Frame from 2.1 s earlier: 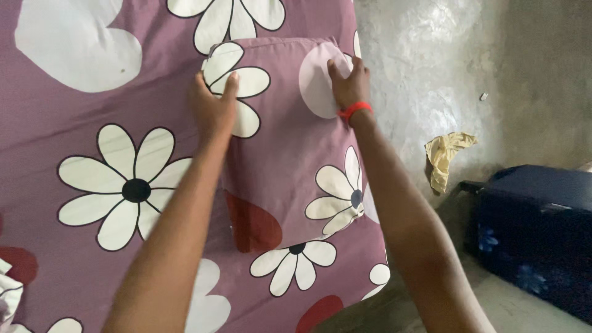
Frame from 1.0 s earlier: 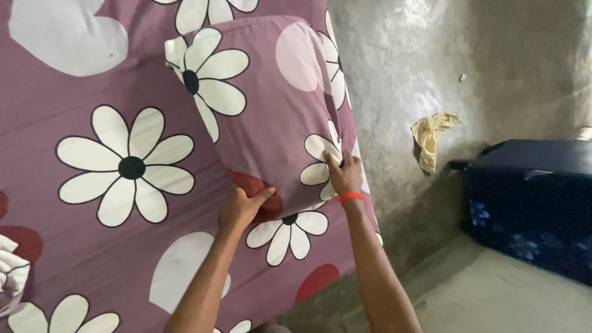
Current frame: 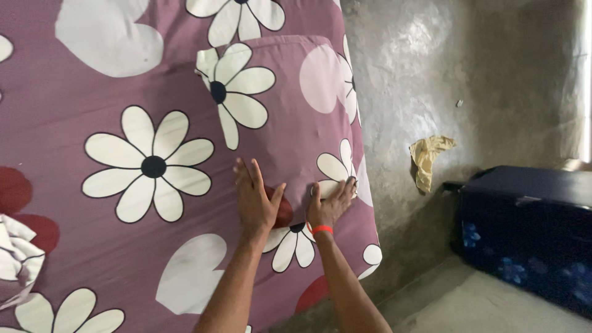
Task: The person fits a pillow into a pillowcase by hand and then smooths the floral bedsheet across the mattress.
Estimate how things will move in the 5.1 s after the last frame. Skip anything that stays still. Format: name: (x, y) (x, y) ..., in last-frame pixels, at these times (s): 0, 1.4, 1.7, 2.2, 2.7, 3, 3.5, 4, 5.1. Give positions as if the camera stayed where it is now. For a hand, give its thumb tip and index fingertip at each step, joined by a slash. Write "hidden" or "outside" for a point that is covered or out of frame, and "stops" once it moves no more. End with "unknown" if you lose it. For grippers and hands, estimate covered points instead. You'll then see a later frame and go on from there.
mauve floral pillow with pale pink heart: (282, 128) (286, 144) stops
mauve floral pillow with large red heart: (17, 259) outside outside (107, 325) outside outside outside outside outside
left hand: (284, 187)/(252, 160) outside outside outside outside outside unknown
right hand: (316, 185)/(345, 179) outside (59, 240)/(70, 230) outside/(190, 299) outside outside outside outside outside

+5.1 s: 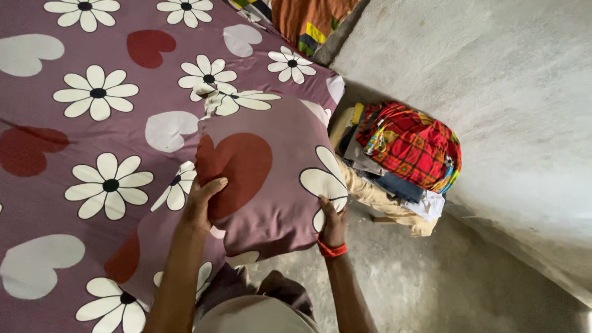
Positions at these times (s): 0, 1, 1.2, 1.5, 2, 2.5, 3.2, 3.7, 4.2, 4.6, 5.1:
mauve floral pillow with large red heart: (270, 171) (283, 83) (270, 100) (267, 108) (266, 104) (263, 98) (264, 98) (269, 98) (269, 96) (263, 98) (264, 105)
left hand: (222, 184)/(221, 163) (255, 71)/(252, 78) (223, 107)/(214, 114) (225, 138)/(230, 149) (234, 130)/(233, 138) (233, 119)/(230, 136) (225, 101)/(226, 112) (221, 94)/(215, 92) (249, 81)/(242, 96) (258, 82)/(248, 72) (258, 83)/(246, 73)
right hand: (324, 201)/(325, 187) (310, 123)/(307, 125) (291, 148)/(291, 157) (287, 146)/(286, 158) (272, 140)/(273, 149) (273, 146)/(276, 143) (294, 132)/(284, 138) (307, 117)/(314, 126) (297, 105)/(294, 112) (277, 83)/(283, 71) (269, 80)/(273, 71)

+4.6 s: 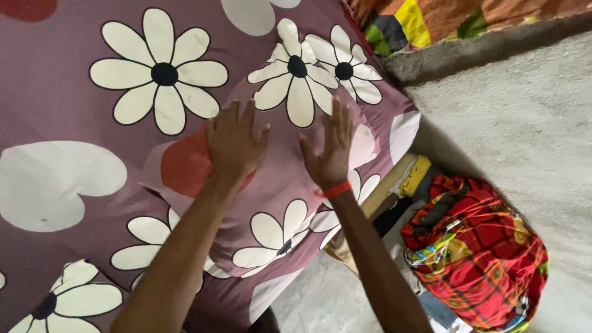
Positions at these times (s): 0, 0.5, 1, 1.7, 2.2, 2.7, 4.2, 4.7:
mauve floral pillow with large red heart: (264, 162) (263, 168) (269, 167) (269, 164) (272, 161) (270, 172) stops
left hand: (264, 125)/(246, 96) (263, 123)/(243, 94) (228, 140)/(196, 131) (208, 154)/(169, 148) (175, 156)/(168, 166) (265, 160)/(244, 140) (272, 202)/(244, 187) (261, 223)/(227, 220)
right hand: (303, 136)/(323, 115) (288, 112)/(303, 91) (282, 94)/(287, 64) (272, 82)/(275, 65) (299, 46)/(299, 50) (258, 147)/(247, 126) (305, 167)/(312, 139) (290, 189)/(289, 165)

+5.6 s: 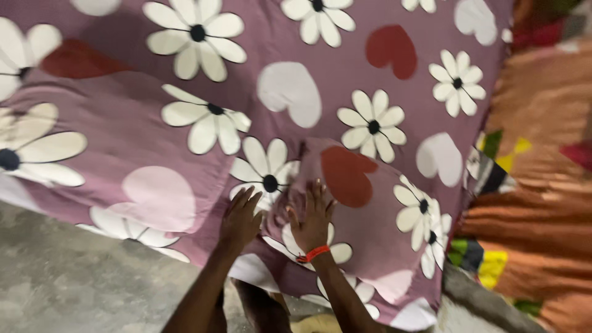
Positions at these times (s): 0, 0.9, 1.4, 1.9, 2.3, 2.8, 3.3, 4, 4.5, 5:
mauve floral pillow with pale pink heart: (111, 139) (158, 150) (156, 148) (162, 154) (165, 153) (157, 149) (145, 147) (143, 146) (138, 145) (143, 140)
mauve floral pillow with large red heart: (356, 217) (346, 207) stops
left hand: (261, 212)/(255, 192) (182, 201)/(177, 204) (173, 184)/(166, 194) (169, 207)/(139, 216) (67, 108)/(14, 100) (39, 95)/(20, 110) (138, 101)/(134, 75) (103, 83)/(88, 54) (97, 83)/(83, 54) (98, 82)/(84, 53)
right hand: (289, 207)/(306, 187) (231, 180)/(239, 183) (203, 128)/(222, 118) (237, 154)/(253, 150) (223, 153)/(232, 153) (214, 129)/(226, 130) (134, 115)/(135, 89) (192, 118)/(212, 102) (93, 99)/(95, 78) (84, 92)/(96, 77)

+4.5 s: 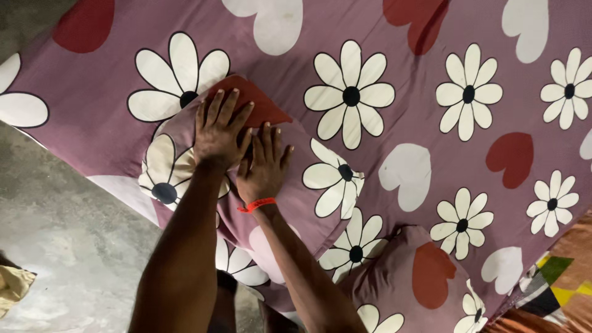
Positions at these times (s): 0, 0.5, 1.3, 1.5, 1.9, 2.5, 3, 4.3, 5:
mauve floral pillow with pale pink heart: (250, 180) (258, 181) (265, 183) stops
left hand: (250, 131)/(250, 103) (252, 132)/(251, 102) (248, 126)/(252, 89) (257, 74)/(263, 29) outside outside outside outside outside
right hand: (248, 154)/(256, 133) (245, 148)/(255, 131) (251, 148)/(259, 135) (255, 110)/(269, 111) (244, 14)/(272, 43) (240, 12)/(267, 37) (250, 20)/(271, 47) outside outside/(388, 23)

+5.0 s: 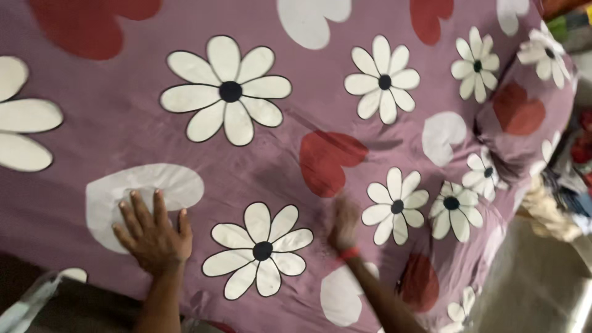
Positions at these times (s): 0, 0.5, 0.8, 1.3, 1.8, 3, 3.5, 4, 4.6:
mauve floral pillow with large red heart: (529, 106) (529, 106) (529, 106) (529, 106) (529, 106) (539, 119) (517, 122) (524, 123) (528, 122)
left hand: (186, 213)/(159, 190) (187, 212)/(159, 192) (182, 218)/(154, 193) (303, 136)/(299, 102) (365, 117)/(363, 91) (342, 120)/(343, 97) unknown
right hand: (330, 211)/(348, 197) (180, 175)/(189, 137) (331, 149)/(348, 130) (375, 188)/(395, 184) (380, 176)/(401, 172) (527, 142)/(518, 148) (521, 190)/(506, 196) (511, 172)/(501, 169) (527, 165)/(500, 162)

